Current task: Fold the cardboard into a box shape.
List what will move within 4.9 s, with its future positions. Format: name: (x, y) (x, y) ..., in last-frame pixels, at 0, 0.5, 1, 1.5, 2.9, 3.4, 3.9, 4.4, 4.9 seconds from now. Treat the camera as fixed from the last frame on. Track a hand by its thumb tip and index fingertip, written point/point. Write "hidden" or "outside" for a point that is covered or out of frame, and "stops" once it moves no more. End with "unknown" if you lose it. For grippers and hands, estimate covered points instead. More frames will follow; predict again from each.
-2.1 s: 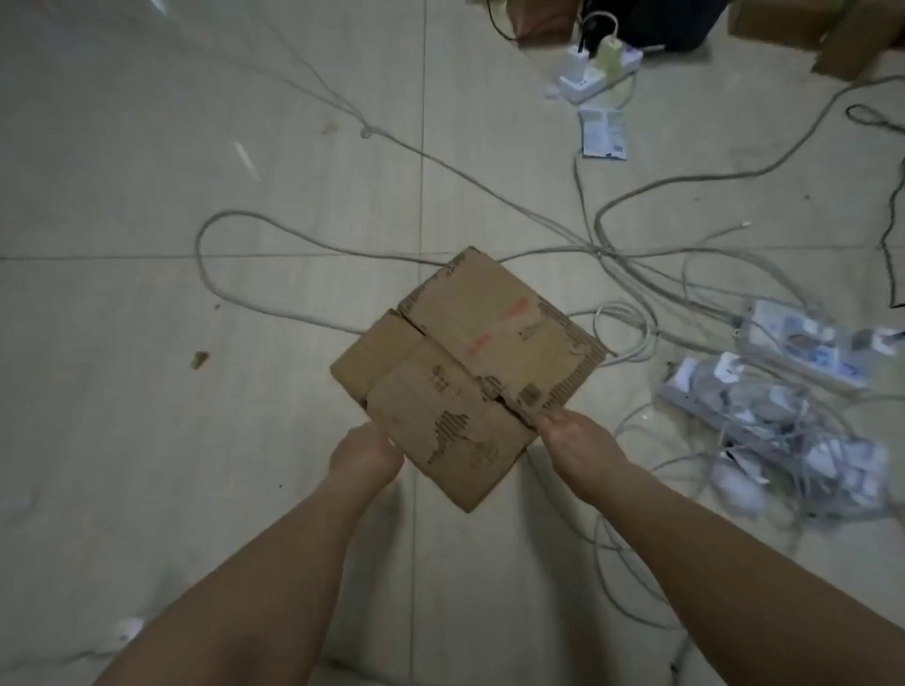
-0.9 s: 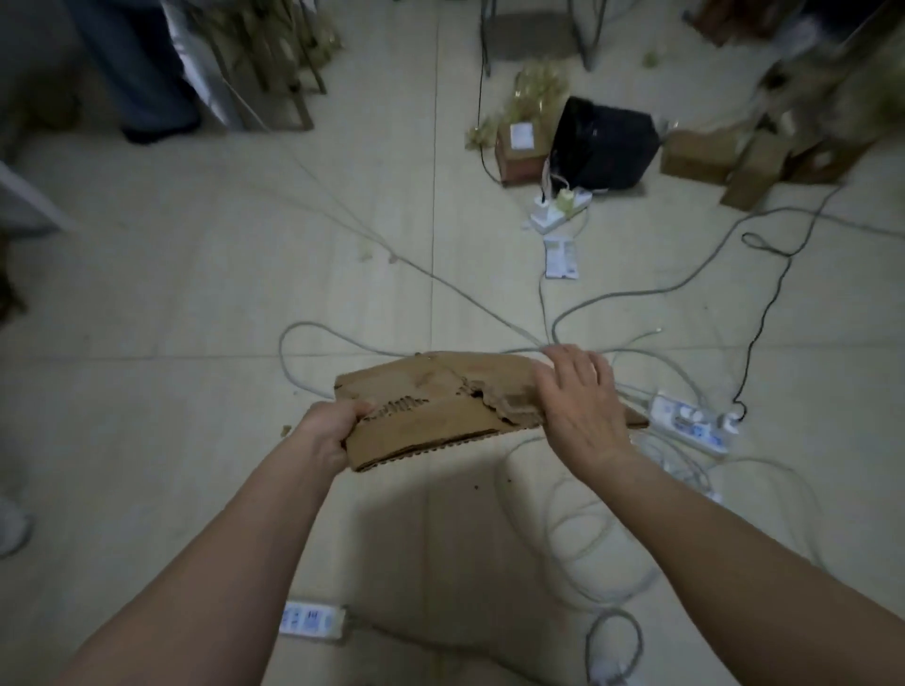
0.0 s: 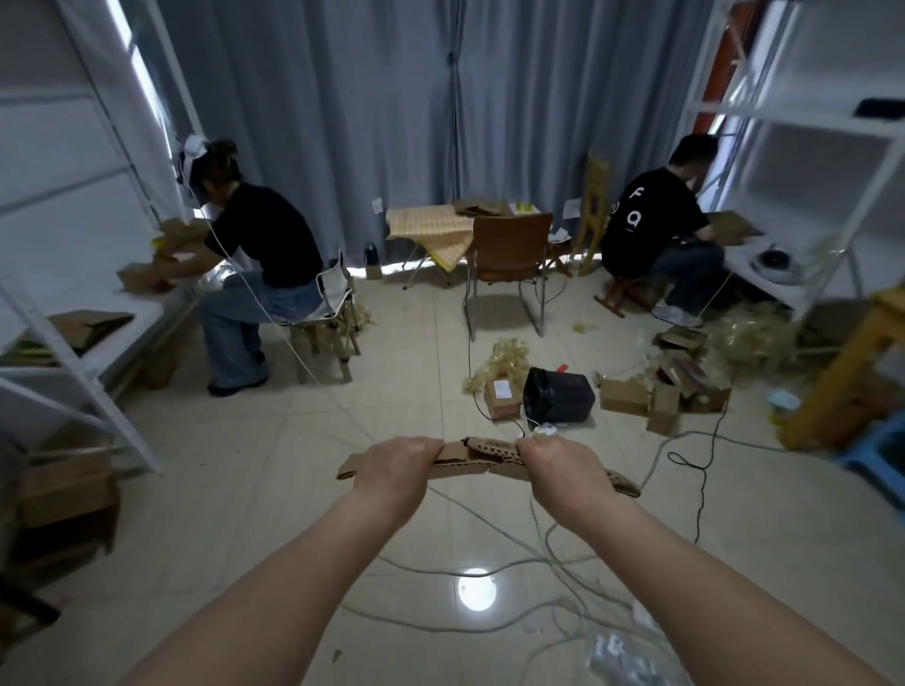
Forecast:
brown cardboard box: (481, 461) (475, 391) (465, 323) (427, 264) (412, 199) (406, 182) (434, 166) (451, 163) (465, 159)
left hand: (415, 456)/(440, 449) (426, 372)/(439, 371) (439, 311)/(448, 303) (410, 252)/(420, 254) (413, 190)/(413, 182) (411, 177)/(416, 168) (436, 150)/(440, 154) (456, 152)/(457, 150) (470, 153)/(472, 150)
right hand: (541, 462)/(521, 452) (537, 369)/(522, 369) (510, 309)/(499, 308) (464, 254)/(456, 256) (417, 179)/(417, 188) (406, 165)/(411, 169) (437, 153)/(436, 155) (454, 157)/(454, 154) (472, 154)/(469, 153)

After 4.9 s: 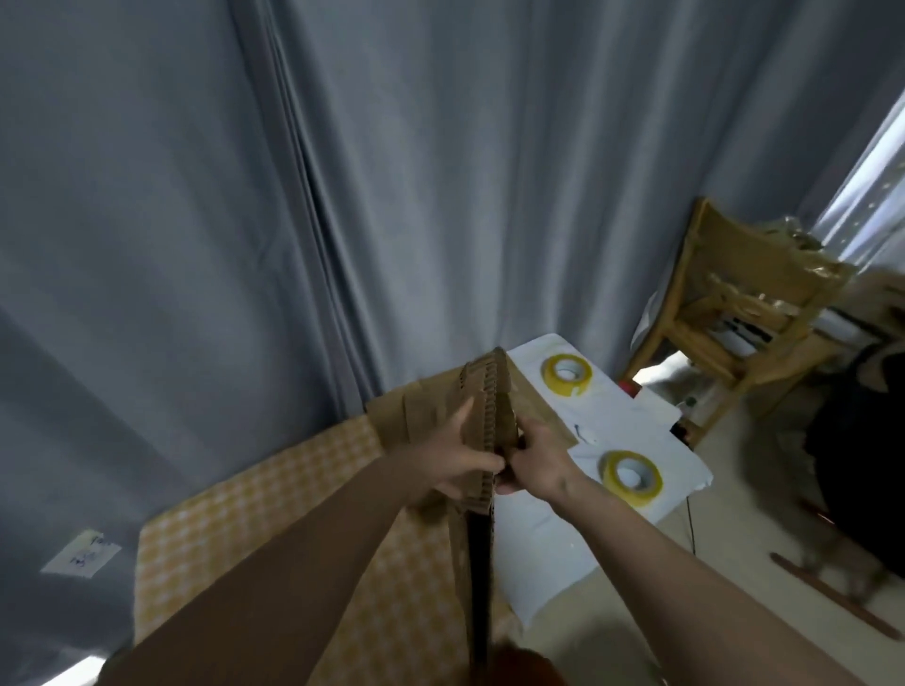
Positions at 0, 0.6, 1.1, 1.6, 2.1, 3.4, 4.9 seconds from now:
brown cardboard box: (481, 495) (526, 413) (513, 436) (559, 487) (566, 520) (559, 498) (574, 502)
left hand: (507, 467)/(478, 391) (486, 399)/(488, 392) (481, 400)/(482, 396) (514, 472)/(519, 453) (527, 521)/(521, 500) (507, 503)/(502, 475) (540, 556)/(530, 483)
right hand: (506, 452)/(485, 435) (544, 365)/(521, 357) (517, 369)/(520, 371) (567, 420)/(571, 425) (568, 445)/(569, 446) (571, 431)/(555, 425) (617, 461)/(588, 453)

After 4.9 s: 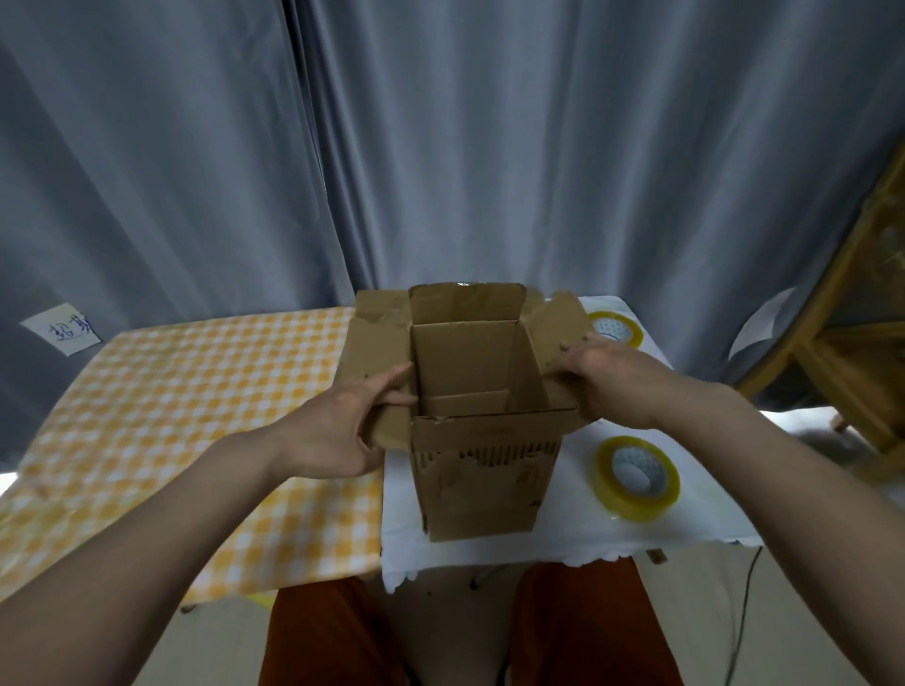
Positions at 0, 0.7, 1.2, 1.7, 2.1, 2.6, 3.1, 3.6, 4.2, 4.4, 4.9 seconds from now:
left hand: (387, 460)/(417, 359) (437, 421)/(400, 321) (442, 445)/(441, 399) (448, 442)/(442, 397) (462, 393)/(398, 301) (489, 450)/(456, 363) (483, 450)/(455, 368) (492, 380)/(479, 323) (463, 404)/(402, 361) (448, 409)/(383, 355) (463, 412)/(399, 342)
right hand: (575, 391)/(537, 369) (532, 419)/(529, 364) (514, 377)/(534, 288) (489, 420)/(491, 362) (489, 421)/(490, 365) (502, 345)/(522, 296) (498, 380)/(526, 326) (497, 396)/(540, 353) (553, 385)/(533, 340) (546, 367)/(528, 350) (538, 342)/(534, 347)

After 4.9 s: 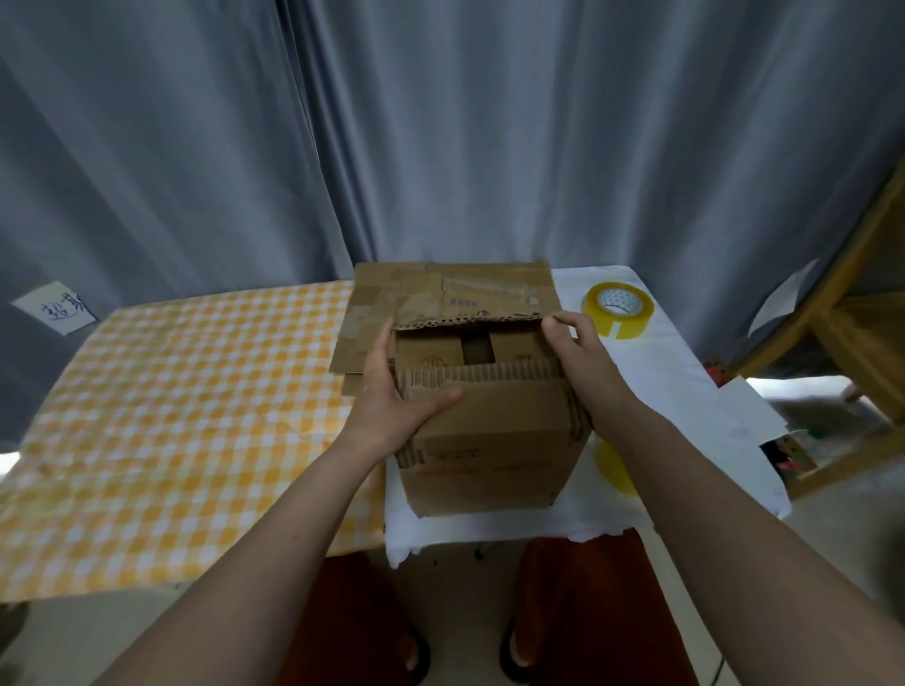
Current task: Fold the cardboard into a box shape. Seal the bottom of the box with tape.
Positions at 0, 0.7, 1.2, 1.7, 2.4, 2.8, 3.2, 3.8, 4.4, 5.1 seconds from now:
yellow packing tape roll: (617, 465) (617, 465) (649, 451) (649, 395) (538, 329) (495, 321) (476, 324) (444, 328) (452, 328) (510, 319)
left hand: (464, 391)/(396, 318) (549, 429)/(529, 351) (581, 413)/(536, 341) (561, 394)/(526, 320) (469, 319)/(479, 349) (435, 333)/(434, 346) (388, 342)/(384, 352) (375, 388)/(381, 384) (436, 363)/(413, 320) (475, 418)/(410, 332)
right hand: (543, 316)/(539, 321) (564, 340)/(553, 324) (638, 479)/(634, 468) (658, 404)/(648, 399) (534, 297)/(515, 300) (495, 340)/(538, 256) (510, 326)/(512, 292) (483, 320)/(496, 313) (487, 325)/(501, 316) (543, 314)/(563, 297)

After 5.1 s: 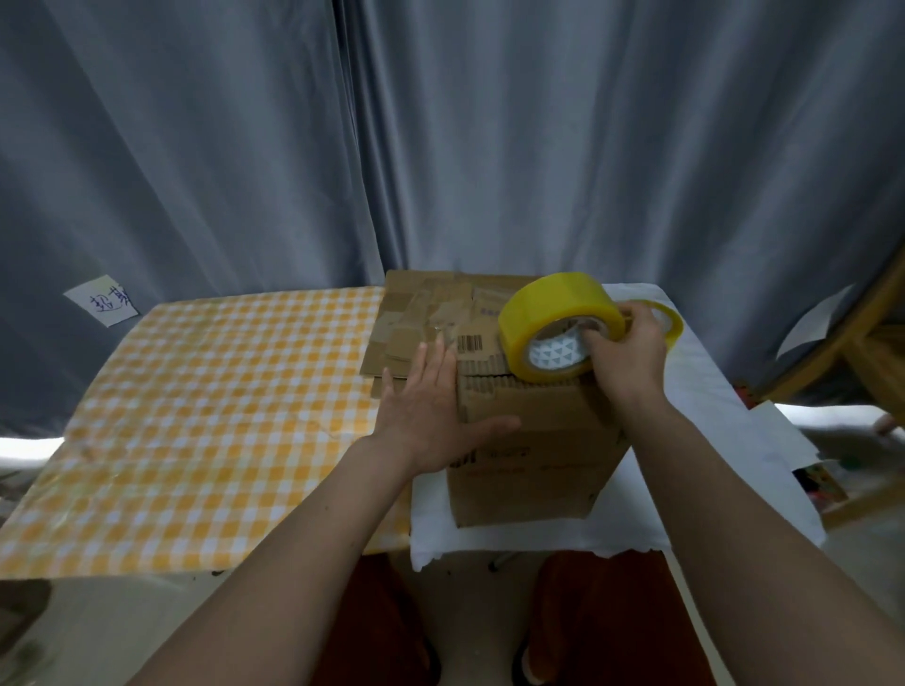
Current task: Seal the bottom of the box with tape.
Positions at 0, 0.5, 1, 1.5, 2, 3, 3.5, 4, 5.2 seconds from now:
brown cardboard box: (526, 421) (532, 417) (533, 417) (538, 414) (537, 413) (536, 383) (527, 379) (531, 382) (526, 373)
yellow packing tape roll: (560, 328) (582, 322) (635, 316) (654, 346) (646, 355) (578, 476) (541, 461) (541, 504) (539, 485)
left hand: (516, 424)/(450, 337) (539, 432)/(463, 333) (537, 431)/(460, 334) (539, 429)/(465, 331) (536, 431)/(461, 333) (519, 373)/(477, 322) (494, 394)/(485, 353) (503, 400)/(444, 365) (534, 419)/(473, 396)
right hand: (583, 326)/(603, 310) (620, 319)/(622, 297) (677, 316)/(672, 281) (694, 344)/(696, 309) (678, 359)/(685, 323) (615, 501)/(567, 475) (556, 464)/(535, 461) (538, 485)/(525, 491) (607, 420)/(620, 400)

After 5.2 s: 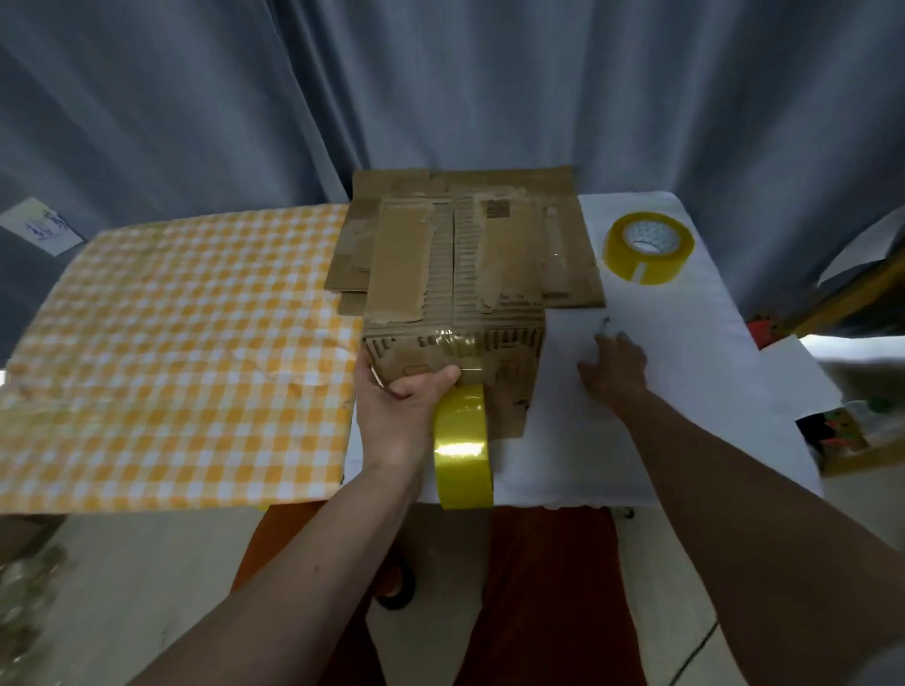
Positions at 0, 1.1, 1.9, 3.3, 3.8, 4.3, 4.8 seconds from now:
brown cardboard box: (455, 311) (451, 316) (449, 312) (442, 325) stops
yellow packing tape roll: (462, 446) (462, 449) (454, 450) (440, 496) (450, 502) (535, 481) (613, 478)
small white cutter: (607, 331) (432, 419) (418, 401) hidden hidden hidden hidden
left hand: (458, 368)/(394, 339) (447, 383)/(382, 366) (446, 392)/(392, 362) (428, 448)/(372, 366) (441, 452)/(404, 374) (544, 453)/(490, 355) (628, 440)/(582, 349)
right hand: (580, 361)/(600, 337) (470, 398)/(464, 381) (456, 380)/(452, 373) (435, 440)/(429, 408) (446, 442)/(449, 440) (549, 417)/(543, 412) (620, 432)/(626, 433)

